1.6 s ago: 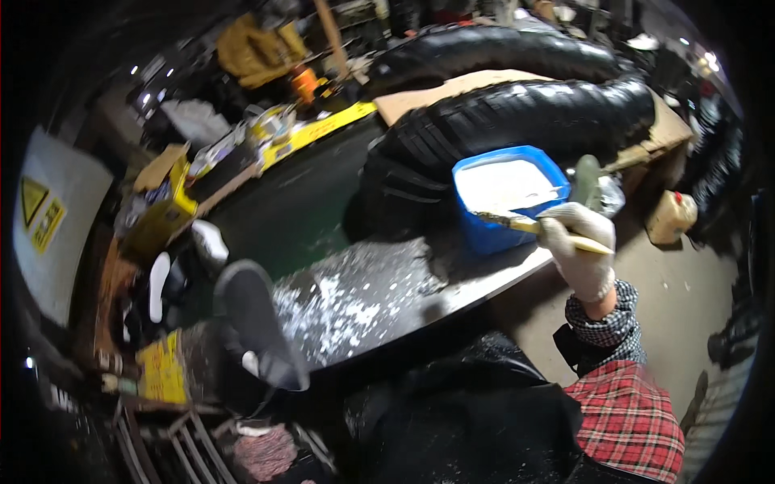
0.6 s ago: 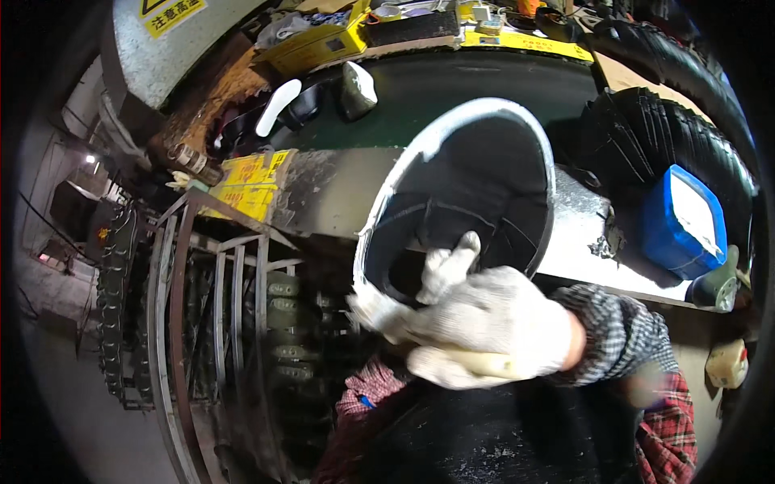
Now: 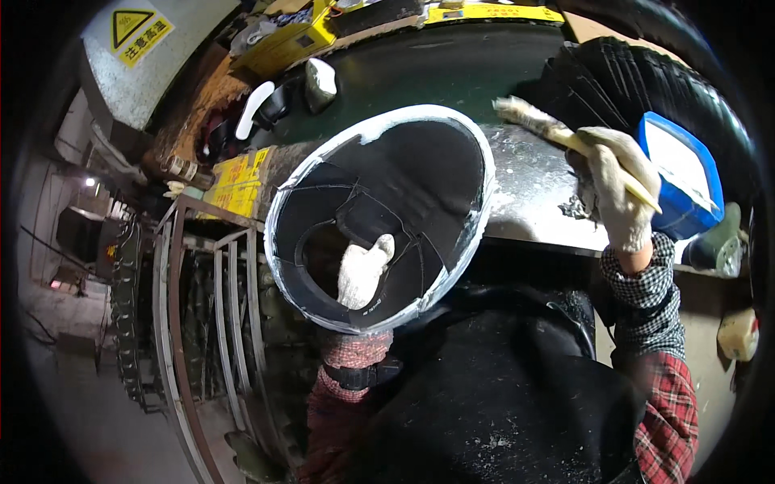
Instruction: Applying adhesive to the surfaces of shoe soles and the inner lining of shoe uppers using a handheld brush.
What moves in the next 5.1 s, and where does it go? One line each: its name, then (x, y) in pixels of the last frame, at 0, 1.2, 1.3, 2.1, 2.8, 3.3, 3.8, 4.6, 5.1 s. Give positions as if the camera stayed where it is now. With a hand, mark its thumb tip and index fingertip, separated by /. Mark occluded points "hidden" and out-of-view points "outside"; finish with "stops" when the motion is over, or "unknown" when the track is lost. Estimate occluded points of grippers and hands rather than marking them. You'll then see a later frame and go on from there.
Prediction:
wooden-handled glue brush: (572, 142) (447, 282) (451, 280) (713, 189) (462, 159) (429, 266) (472, 269) (418, 259) hidden
black shoe upper: (381, 218) (281, 100) stops
green shoe last with white insole: hidden (241, 471) (240, 469) (463, 215) (396, 240) (396, 235) (379, 264) (361, 210) (317, 65)
left hand: (387, 241)/(397, 230) (263, 465)/(258, 479) (263, 461)/(257, 476) (352, 241)/(396, 231) (385, 283)/(428, 296) (383, 274)/(421, 261) (382, 268)/(425, 258) (364, 245)/(406, 233) (343, 129)/(363, 129)
right hand: (584, 160)/(577, 147) (468, 285)/(459, 266) (471, 281)/(461, 263) (704, 177)/(706, 176) (471, 156)/(465, 153) (421, 264)/(424, 250) (490, 285)/(484, 266) (450, 289)/(423, 264) unknown

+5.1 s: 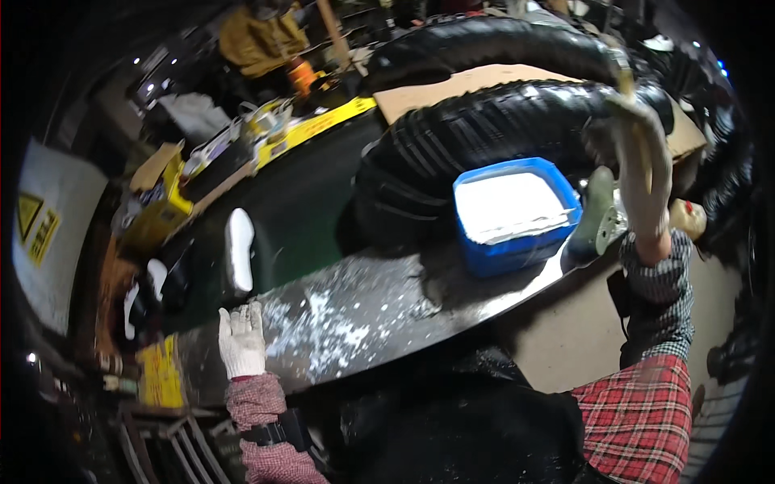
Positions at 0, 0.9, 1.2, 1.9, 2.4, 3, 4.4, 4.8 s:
wooden-handled glue brush: (627, 94) (522, 71) (563, 186) (567, 229) (259, 371) (260, 466) (394, 362) (350, 430)
black shoe upper: (394, 220) (367, 237) (194, 315) (216, 367) (273, 409) (284, 354) (194, 285) (194, 285)
left hand: (219, 312)/(236, 304) (323, 233)/(324, 235) (251, 348)/(230, 328) (234, 367)/(215, 351) (309, 419)/(298, 402) (304, 438)/(299, 424) (224, 368)/(215, 358) unknown
right hand: (614, 135)/(616, 102) (511, 101)/(511, 90) (551, 183)/(548, 179) (569, 226)/(569, 222) (277, 388)/(261, 366) (267, 483)/(255, 460) (413, 366)/(408, 353) (359, 434)/(357, 418)

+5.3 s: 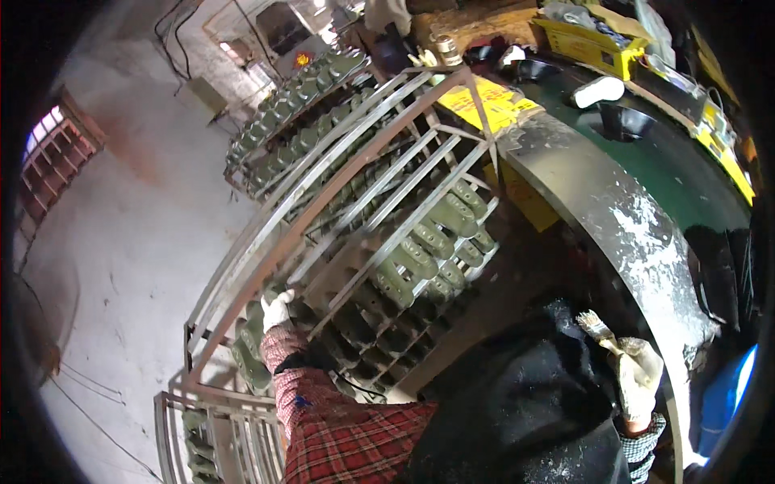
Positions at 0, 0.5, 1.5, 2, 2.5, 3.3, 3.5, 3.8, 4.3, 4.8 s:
wooden-handled glue brush: (612, 346) hidden (674, 263) (687, 229) (612, 328) (641, 291) (630, 292) (693, 353) (686, 395) (665, 352)
green shoe last with white insole: (276, 294) (542, 225) (590, 289) (606, 295) (610, 278) (578, 278) (593, 225) (641, 115) stops
black shoe upper: hidden hidden (719, 293) (719, 293) (719, 293) (719, 293) (719, 293) (719, 293) (725, 285) (574, 152)
left hand: (292, 290)/(276, 287) (513, 245)/(554, 245) (550, 266)/(580, 307) (564, 272)/(595, 300) (574, 264)/(602, 285) (541, 258)/(573, 282) (567, 203)/(586, 233) (643, 188)/(646, 202) (721, 228)/(710, 239) (553, 157)/(550, 137)

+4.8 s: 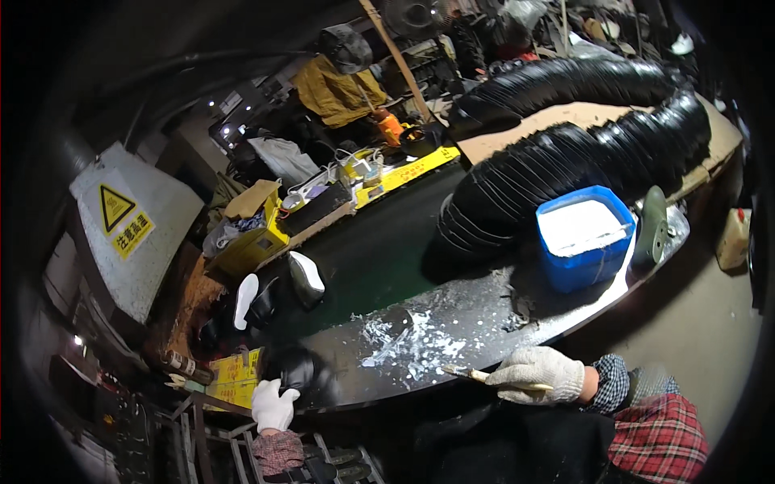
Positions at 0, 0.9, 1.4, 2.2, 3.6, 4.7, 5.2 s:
wooden-handled glue brush: (487, 378) (492, 376) (609, 221) (381, 351) (461, 356) (424, 437) (437, 397)
black shoe upper: (458, 252) (375, 355) (342, 379) (369, 409) (353, 379) (273, 341) (273, 341)
left hand: (293, 394)/(278, 383) (367, 375)/(341, 349) (350, 393)/(353, 392) (394, 410)/(388, 395) (368, 396)/(372, 389) unknown
right hand: (503, 399)/(491, 384) (506, 394)/(490, 386) (596, 222)/(602, 218) (399, 363)/(385, 346) (482, 361)/(470, 351) (437, 427)/(427, 420) (458, 378)/(447, 368)

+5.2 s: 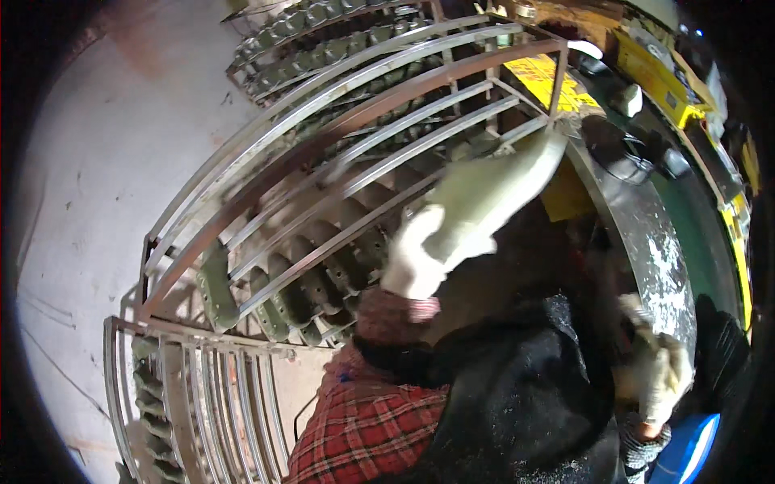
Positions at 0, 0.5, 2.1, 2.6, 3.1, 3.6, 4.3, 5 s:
wooden-handled glue brush: (648, 336) hidden (644, 350) (653, 353) (691, 324) (652, 328) (666, 338) (664, 377)
green shoe last with white insole: (490, 194) (657, 306) (637, 299) (627, 303) (610, 304) (629, 286) (614, 294) (676, 189)
left hand: (445, 212)/(470, 204) (645, 281)/(651, 290) (605, 275)/(621, 305) (592, 276)/(608, 311) (568, 275)/(585, 303) (595, 272)/(615, 300) (607, 290)/(603, 316) (662, 207)/(660, 203)

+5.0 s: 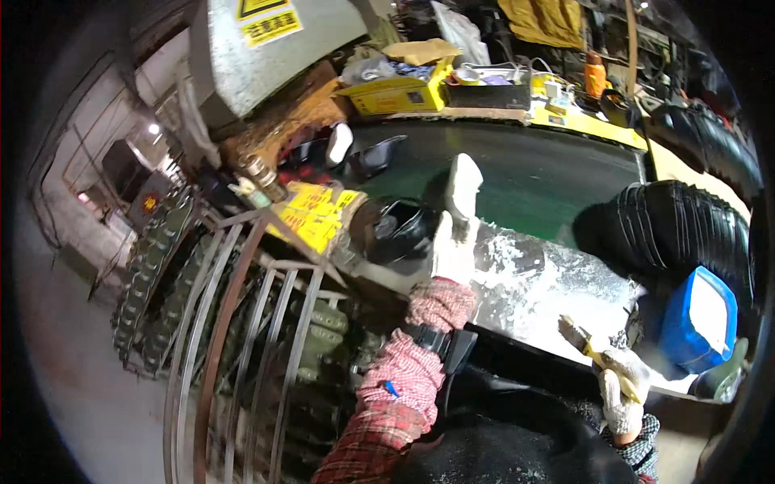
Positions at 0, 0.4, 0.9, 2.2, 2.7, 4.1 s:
wooden-handled glue brush: (593, 353) (583, 348) (736, 337) (467, 376) (618, 361) (569, 335)
black shoe upper: (394, 232) (407, 229) (464, 266) (508, 286) (495, 291) (433, 154)
green shoe last with white insole: (463, 188) (438, 147) stops
left hand: (461, 224)/(461, 217) (388, 221)/(371, 208) (450, 294)/(465, 295) (476, 342)/(480, 330) (503, 338)/(508, 324) (418, 252)/(420, 242)
right hand: (603, 377)/(605, 362) (586, 362)/(590, 343) (744, 332)/(741, 332) (458, 392)/(468, 348) (621, 362)/(617, 358) (583, 347)/(585, 334)

